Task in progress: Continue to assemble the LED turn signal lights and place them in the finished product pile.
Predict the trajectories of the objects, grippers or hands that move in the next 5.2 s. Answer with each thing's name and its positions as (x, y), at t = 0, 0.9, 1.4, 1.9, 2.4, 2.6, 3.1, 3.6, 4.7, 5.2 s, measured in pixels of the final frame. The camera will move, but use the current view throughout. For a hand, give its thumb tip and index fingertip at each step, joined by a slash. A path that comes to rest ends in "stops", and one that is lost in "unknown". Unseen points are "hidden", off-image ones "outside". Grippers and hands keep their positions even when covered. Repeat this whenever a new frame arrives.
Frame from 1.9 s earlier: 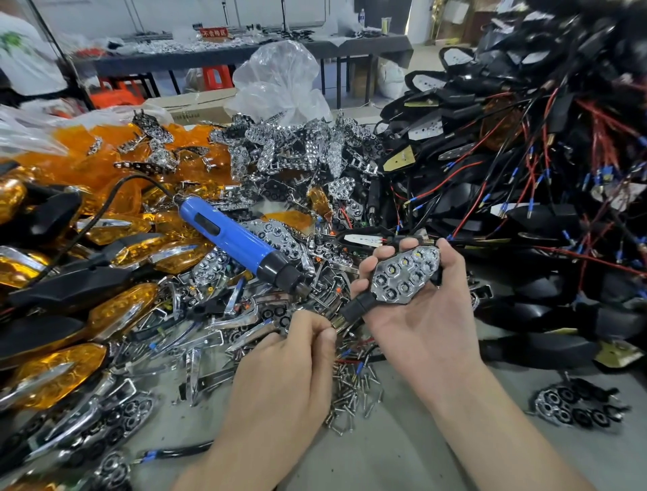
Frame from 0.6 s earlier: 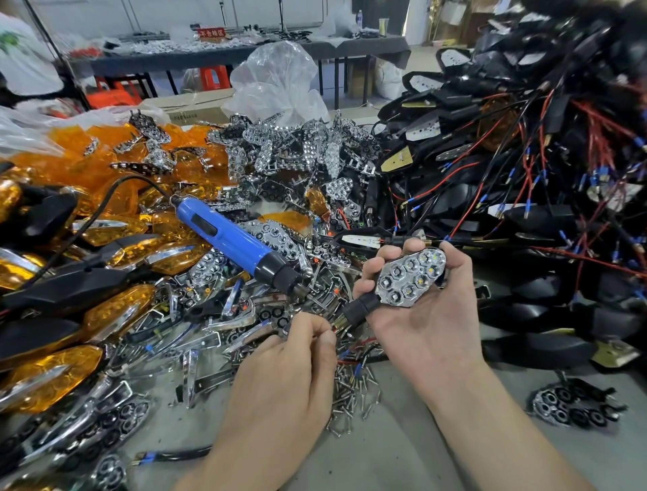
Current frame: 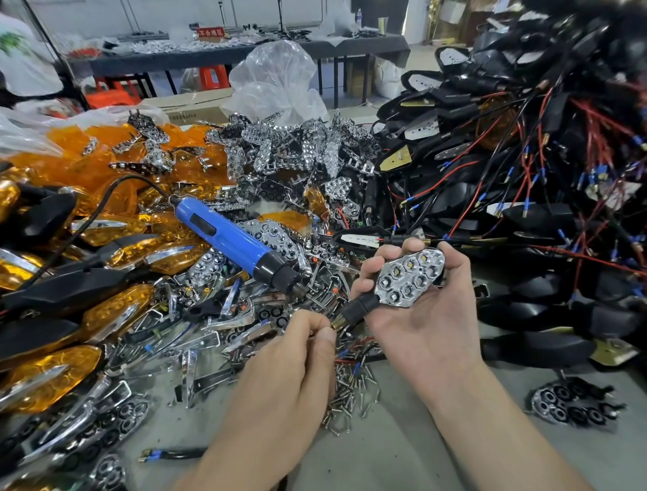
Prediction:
black turn signal housing with LED board and wires: (402, 282) (404, 281) (403, 283) (403, 283) (397, 276) (382, 277) (356, 280) (400, 287) (406, 282) (442, 273)
chrome LED reflector: (409, 277) (412, 275) (412, 276) (412, 278) (403, 268) (388, 266) (362, 272) (406, 279) (412, 273) (449, 265)
blue electric screwdriver: (237, 245) (237, 245) (237, 245) (237, 245) (237, 245) (237, 245) (237, 245) (237, 245) (264, 244) (279, 275)
left hand: (330, 334)/(335, 348) (329, 321)/(335, 349) (333, 322)/(336, 341) (329, 318)/(336, 337) (329, 317)/(337, 309) (354, 310)/(356, 283) (338, 306)/(337, 281) (320, 303)/(324, 313) (320, 274)/(332, 247) (364, 303)/(376, 273)
right hand: (427, 240)/(414, 250) (431, 239)/(419, 247) (430, 242)/(418, 250) (428, 244)/(417, 251) (429, 235)/(403, 241) (422, 235)/(380, 239) (388, 253)/(379, 233) (404, 242)/(399, 241) (415, 233)/(412, 238) (461, 228)/(457, 229)

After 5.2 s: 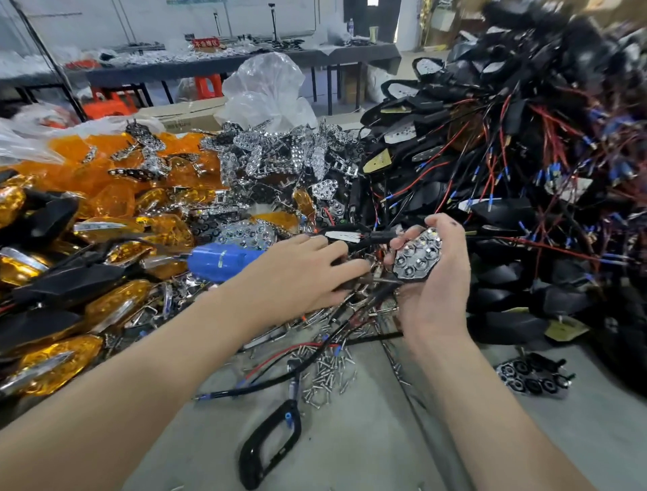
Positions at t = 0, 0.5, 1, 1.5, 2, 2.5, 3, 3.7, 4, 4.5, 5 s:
black turn signal housing with LED board and wires: (412, 262) (416, 262) (407, 264) (410, 261) (408, 262) (405, 264) (415, 265) (405, 264) (363, 268) (347, 277) (366, 266)
chrome LED reflector: (419, 254) (421, 254) (411, 256) (415, 254) (413, 255) (410, 257) (421, 255) (410, 254) (367, 259) hidden hidden
blue electric screwdriver: (265, 266) (257, 273) (235, 265) (232, 262) (229, 258) (217, 283) (228, 309) (215, 304) (195, 321) stops
left hand: (345, 292)/(356, 265) (350, 282)/(356, 259) (347, 285)/(358, 256) (349, 282)/(364, 251) (349, 281)/(365, 252) (348, 282)/(344, 272) (350, 288)/(360, 276) (333, 284)/(329, 256) (346, 287)/(337, 264) (303, 258)/(309, 263) (321, 319)/(314, 304)
right hand: (427, 221)/(424, 222) (431, 220)/(429, 221) (423, 220)/(416, 222) (439, 218)/(426, 219) (422, 221)/(418, 222) (428, 220)/(417, 226) (448, 236)/(435, 234) (427, 230)/(413, 230) (388, 232)/(369, 233) (366, 243)/(323, 241) (403, 227)/(371, 233)

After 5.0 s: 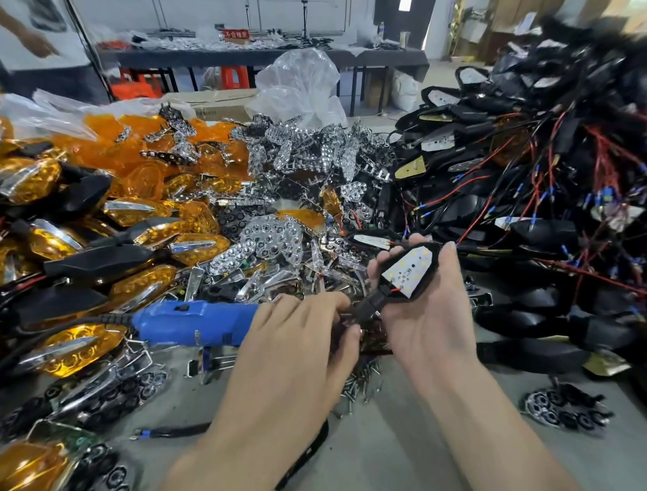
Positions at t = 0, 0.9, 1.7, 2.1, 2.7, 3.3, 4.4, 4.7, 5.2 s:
black turn signal housing with LED board and wires: (403, 275) (346, 263) (354, 274) (356, 275) (354, 275) (338, 287) (341, 293) (349, 298) (343, 288)
left hand: (355, 326)/(347, 308) (254, 260)/(260, 256) (262, 271)/(271, 275) (265, 273)/(274, 278) (295, 270)/(306, 262) (287, 278)/(304, 271) (279, 285)/(309, 273) (275, 312)/(323, 283) (278, 283)/(298, 278)
right hand: (443, 238)/(409, 242) (371, 265)/(347, 240) (349, 278)/(351, 260) (351, 272)/(355, 257) (362, 262)/(360, 242) (337, 288)/(344, 287) (362, 267)/(355, 289) (372, 263)/(362, 268) (355, 267)/(353, 254)

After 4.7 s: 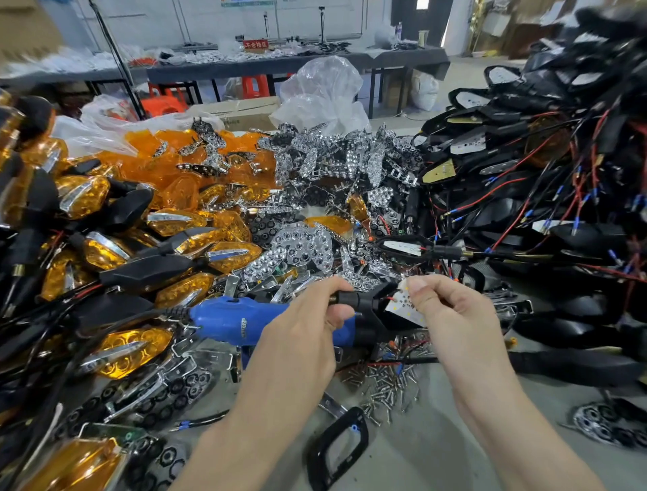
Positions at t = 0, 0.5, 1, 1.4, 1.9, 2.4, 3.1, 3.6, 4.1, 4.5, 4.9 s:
black turn signal housing with LED board and wires: (386, 308) (380, 298) (383, 282) (384, 286) (383, 282) (390, 279) (398, 278) (397, 287) (389, 287) (384, 288) (381, 289)
chrome LED reflector: hidden hidden hidden hidden hidden hidden hidden (319, 244) (311, 227) (299, 273) (281, 262)
left hand: (312, 321)/(360, 294) (315, 294)/(335, 289) (323, 293)/(327, 267) (303, 293)/(325, 276) (295, 287)/(304, 293) (302, 290)/(307, 293) (315, 293)/(318, 300) (323, 237)/(306, 228) (317, 236)/(305, 228) (300, 269)/(286, 244) (280, 269)/(279, 238)
right hand: (407, 273)/(398, 278) (391, 277)/(389, 265) (409, 267)/(384, 253) (407, 274)/(380, 261) (408, 270)/(380, 252) (422, 260)/(387, 249) (427, 257)/(387, 249) (417, 269)/(389, 270) (410, 268)/(380, 264) (407, 266)/(375, 261) (405, 270)/(372, 265)

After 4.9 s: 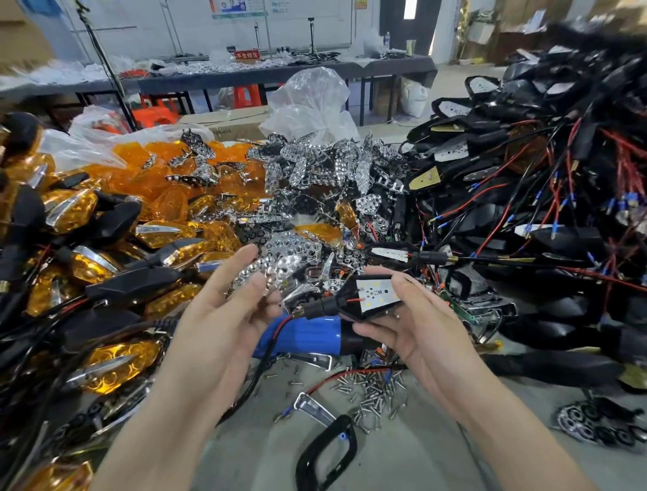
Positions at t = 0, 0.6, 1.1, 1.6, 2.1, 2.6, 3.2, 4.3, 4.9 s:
chrome LED reflector: (265, 272) (268, 246) (279, 256) (266, 251) (270, 249) (277, 246) (324, 268) (363, 299) (360, 297)
left hand: (263, 279)/(262, 249) (248, 260)/(278, 268) (276, 264)/(304, 260) (250, 263)/(298, 272) (252, 265)/(299, 271) (259, 264)/(303, 268) (309, 286)/(312, 249) (354, 328)/(346, 277) (362, 326)/(339, 294)
right hand: (389, 277)/(357, 273) (388, 276)/(358, 273) (397, 267)/(353, 267) (374, 295)/(351, 283) (377, 300)/(350, 274) (376, 295)/(348, 275) (374, 288)/(351, 282) (393, 273)/(353, 273) (390, 273)/(351, 272)

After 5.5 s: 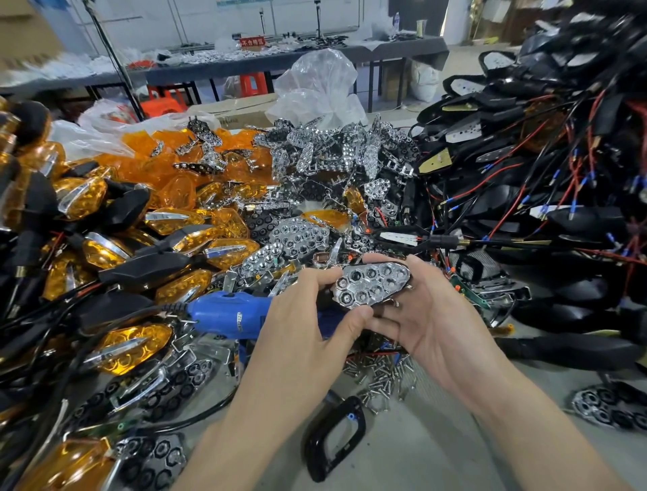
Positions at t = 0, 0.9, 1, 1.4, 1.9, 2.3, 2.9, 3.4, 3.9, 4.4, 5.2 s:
black turn signal housing with LED board and wires: (366, 286) (369, 280) (381, 275) (416, 264) (416, 265) (412, 266) (386, 281) (410, 272) (411, 271) (398, 278) (400, 278)
chrome LED reflector: (371, 283) (375, 277) (389, 270) (425, 259) (424, 260) (420, 262) (390, 276) (416, 268) (416, 267) (401, 274) (407, 272)
left hand: (373, 315)/(353, 282) (361, 304)/(349, 250) (339, 297)/(333, 246) (330, 301)/(333, 295) (325, 299)/(328, 298) (326, 292)/(335, 280) (369, 270)/(375, 249) (353, 298)/(373, 289) (357, 294)/(378, 277) (385, 268)/(400, 259) (388, 264)/(406, 257)
right hand: (406, 253)/(358, 254) (378, 279)/(366, 251) (392, 268)/(376, 241) (421, 254)/(414, 231) (406, 264)/(409, 238) (407, 262)/(404, 237) (416, 251)/(373, 248) (444, 236)/(404, 237) (448, 236)/(405, 235) (425, 246)/(389, 245) (454, 229)/(391, 235)

